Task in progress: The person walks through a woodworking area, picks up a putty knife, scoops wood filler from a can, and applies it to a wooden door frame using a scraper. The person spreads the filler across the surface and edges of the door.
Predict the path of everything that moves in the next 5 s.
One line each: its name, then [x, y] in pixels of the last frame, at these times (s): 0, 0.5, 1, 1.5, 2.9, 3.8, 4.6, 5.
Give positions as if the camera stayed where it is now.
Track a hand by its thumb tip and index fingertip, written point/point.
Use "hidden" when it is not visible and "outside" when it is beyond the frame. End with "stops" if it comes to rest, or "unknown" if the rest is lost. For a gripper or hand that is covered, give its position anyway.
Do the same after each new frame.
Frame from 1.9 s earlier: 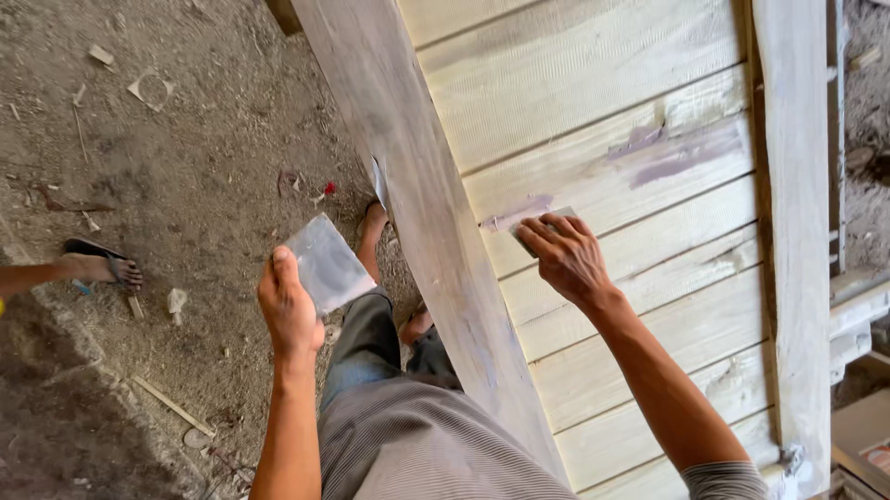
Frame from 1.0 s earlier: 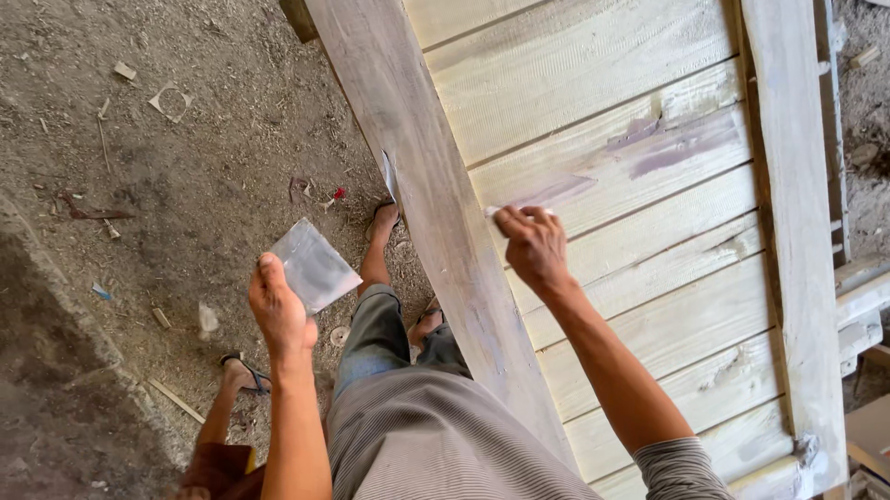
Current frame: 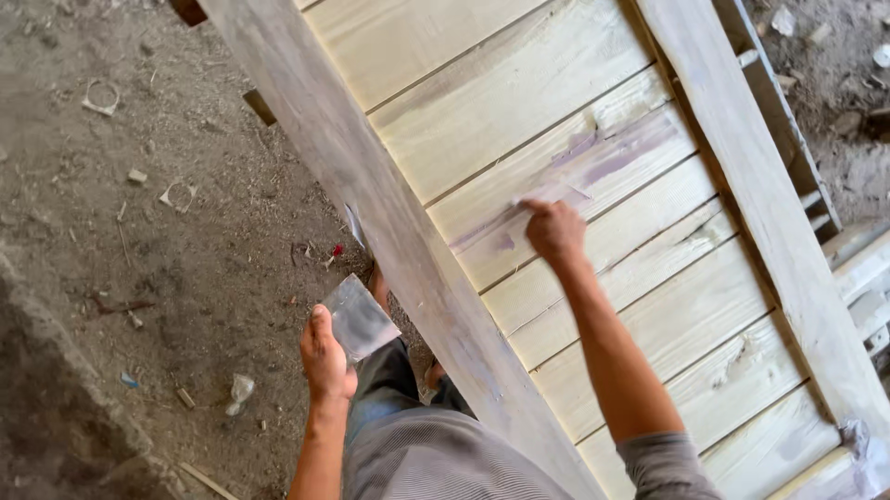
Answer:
large square metal scraper: [357, 318] [466, 296] [402, 255] [435, 286] [697, 319] [600, 209] [564, 244] [557, 253]
small flat metal scraper: [530, 207] [591, 227] [629, 164] [506, 275] [732, 371] [727, 235] [671, 231] [603, 288]
left hand: [314, 307]/[338, 304] [430, 281]/[447, 277] [365, 241]/[384, 235] [396, 269]/[411, 263] [693, 272]/[704, 301] [583, 173]/[587, 189] [547, 215]/[554, 227] [537, 225]/[541, 247]
right hand: [543, 219]/[523, 206] [601, 239]/[587, 213] [635, 165]/[625, 149] [525, 284]/[504, 266] [753, 377]/[747, 364] [746, 250]/[727, 224] [671, 240]/[667, 227] [613, 295]/[601, 278]

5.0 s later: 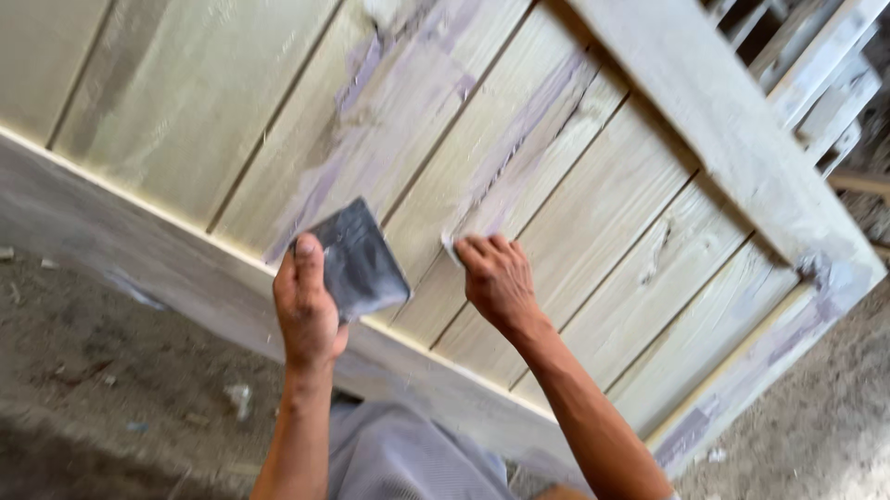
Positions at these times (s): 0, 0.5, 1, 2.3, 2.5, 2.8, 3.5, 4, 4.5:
large square metal scraper: [353, 260] [311, 278] [330, 275] [323, 305] [358, 286] [426, 308] [458, 406] [365, 359] [288, 301]
small flat metal scraper: [463, 249] [530, 170] [519, 213] [439, 282] [499, 250] [517, 372] [590, 299] [547, 210] outside
left hand: [301, 244]/[335, 257] [261, 265]/[295, 270] [283, 264]/[316, 263] [266, 303]/[302, 299] [303, 279]/[337, 303] [366, 284]/[402, 300] [420, 351]/[462, 354] [316, 317]/[373, 311] [237, 283]/[283, 288]
right hand: [477, 252]/[458, 237] [542, 193]/[515, 180] [517, 228]/[494, 213] [463, 285]/[439, 274] [509, 275]/[497, 235] [500, 354]/[487, 354] [626, 312]/[623, 294] [571, 216]/[549, 198] [516, 24]/[489, 5]

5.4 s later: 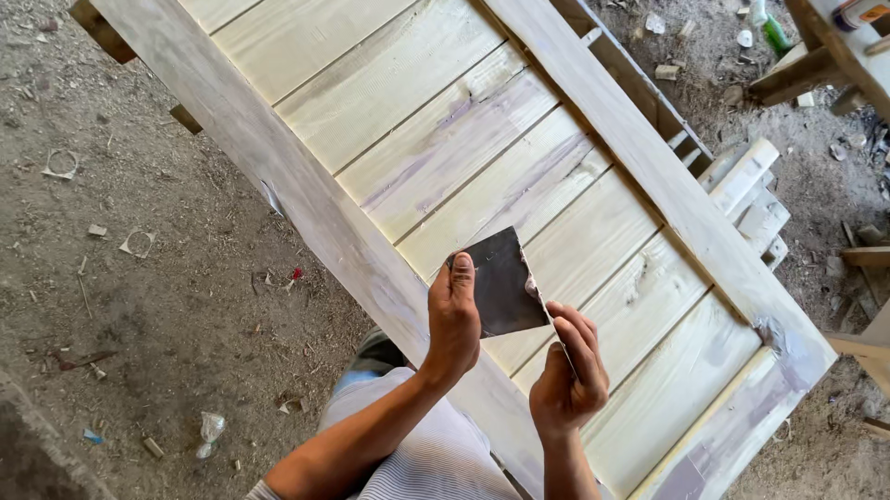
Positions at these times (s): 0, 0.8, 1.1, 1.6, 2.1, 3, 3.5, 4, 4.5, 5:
large square metal scraper: [498, 283] [498, 380] [508, 356] [477, 319] [302, 271] [312, 294] [307, 280] [315, 288] [307, 302] [315, 288]
small flat metal scraper: [562, 340] [571, 372] [596, 351] [524, 335] [465, 267] [488, 258] [496, 226] [458, 283] [480, 267] [492, 227]
left hand: [459, 256]/[473, 283] [484, 322]/[508, 340] [495, 308]/[525, 305] [468, 284]/[487, 285] [256, 257]/[280, 271] [276, 271]/[300, 280] [265, 266]/[289, 276] [276, 272]/[300, 281] [267, 288]/[291, 295] [275, 274]/[297, 294]
right hand: [561, 342]/[558, 317] [584, 367]/[576, 351] [616, 369]/[591, 349] [532, 356]/[511, 335] [470, 269]/[454, 260] [496, 271]/[468, 257] [502, 239]/[483, 233] [453, 293]/[444, 284] [480, 285]/[460, 275] [503, 242]/[490, 228]

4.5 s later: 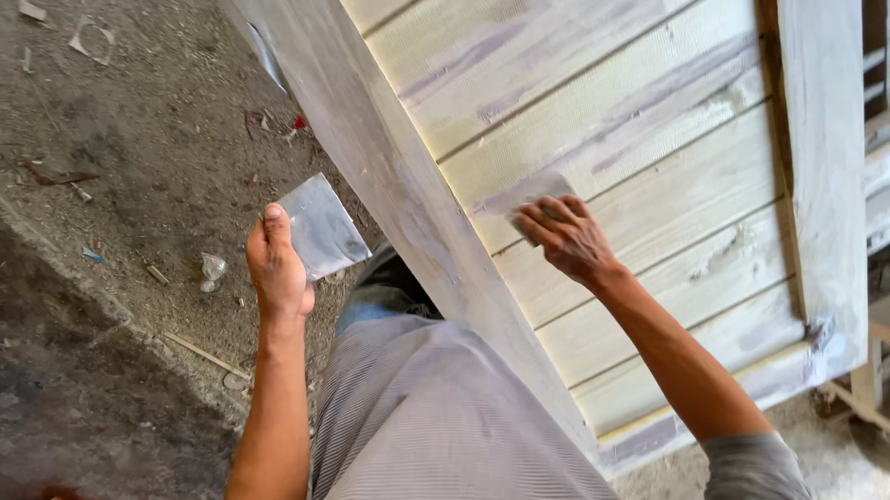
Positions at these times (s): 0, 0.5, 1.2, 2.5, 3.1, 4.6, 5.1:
large square metal scraper: [318, 228] [330, 219] [436, 313] outside outside [103, 342] outside
small flat metal scraper: [542, 206] [573, 153] [549, 330] outside outside outside outside
left hand: [265, 209]/[297, 214] [275, 198]/[307, 224] [384, 303]/[413, 285] outside/[181, 498] outside/[98, 424] outside/[89, 298] outside
right hand: [536, 227]/[515, 210] [581, 176]/[570, 153] [556, 359]/[568, 321] outside outside outside outside

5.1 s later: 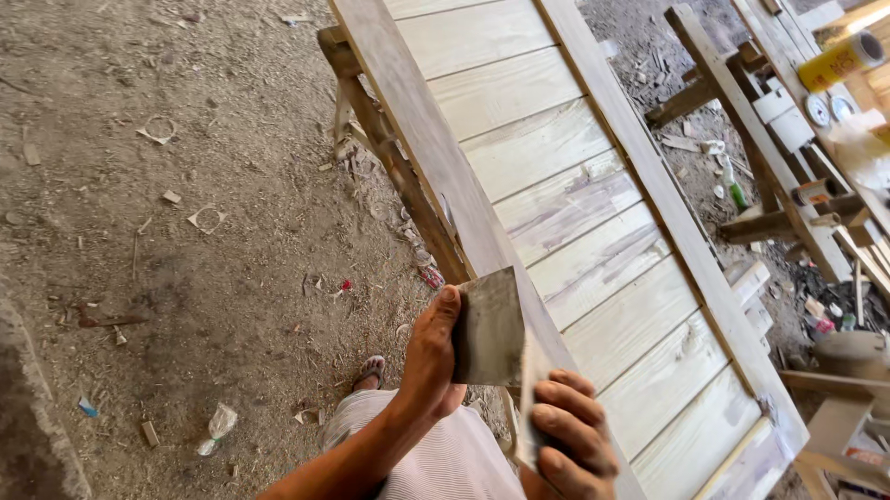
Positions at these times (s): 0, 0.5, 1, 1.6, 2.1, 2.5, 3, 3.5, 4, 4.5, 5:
large square metal scraper: [485, 328] [483, 331] [520, 389] [428, 319] [451, 356] [443, 352] [468, 309] [488, 317] [517, 336] [535, 318] [622, 396]
small flat metal scraper: [530, 400] [537, 364] [584, 334] [573, 378] [538, 340] [520, 350] [506, 366] [639, 365] [584, 334] [651, 426] [602, 446]
left hand: [445, 287]/[484, 296] [440, 304]/[470, 308] [507, 339]/[524, 355] [455, 316]/[450, 331] [479, 301]/[496, 337] [470, 307]/[497, 318] [470, 281]/[478, 320] [467, 266]/[473, 299] [505, 304]/[516, 298] [510, 277]/[526, 275] [615, 373]/[616, 367]
right hand: [527, 459]/[548, 446] [544, 379]/[537, 364] [597, 339]/[593, 323] [585, 391]/[592, 360] [553, 322]/[559, 300] [530, 336]/[531, 315] [512, 350]/[512, 333] [630, 374]/[641, 362] [541, 366]/[534, 343] [655, 460]/[677, 441] [583, 470]/[610, 450]

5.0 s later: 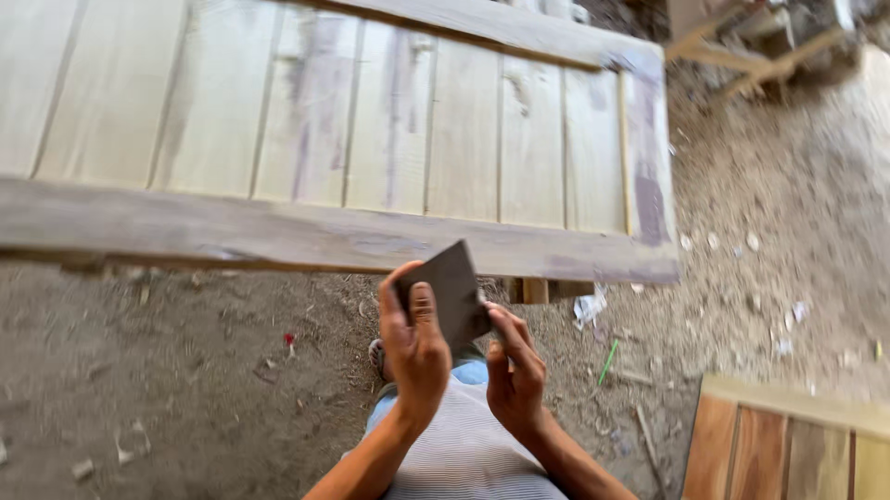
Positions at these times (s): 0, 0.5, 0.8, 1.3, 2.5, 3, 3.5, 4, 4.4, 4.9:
large square metal scraper: [445, 294] [492, 262] [535, 209] [441, 147] [66, 244] [158, 286] [194, 250] [206, 245] [217, 184] [219, 175]
small flat metal scraper: [491, 314] [571, 252] [588, 214] [585, 205] [386, 149] [422, 77] [416, 34] [416, 35] [428, 69] [422, 40]
left hand: [418, 290]/[422, 273] [484, 241]/[485, 232] [528, 193]/[525, 190] [425, 126]/[411, 124] [19, 240]/[39, 236] [119, 257]/[134, 260] [174, 224]/[183, 234] [181, 222]/[187, 235] [194, 165]/[204, 179] [193, 157]/[201, 168]
right hand: [497, 344]/[496, 314] [569, 280]/[562, 261] [584, 238]/[575, 223] [595, 207]/[585, 191] [388, 139]/[387, 134] [424, 70]/[417, 64] [429, 35]/[418, 32] [426, 35]/[413, 28] [424, 76]/[415, 67] [433, 43]/[420, 40]

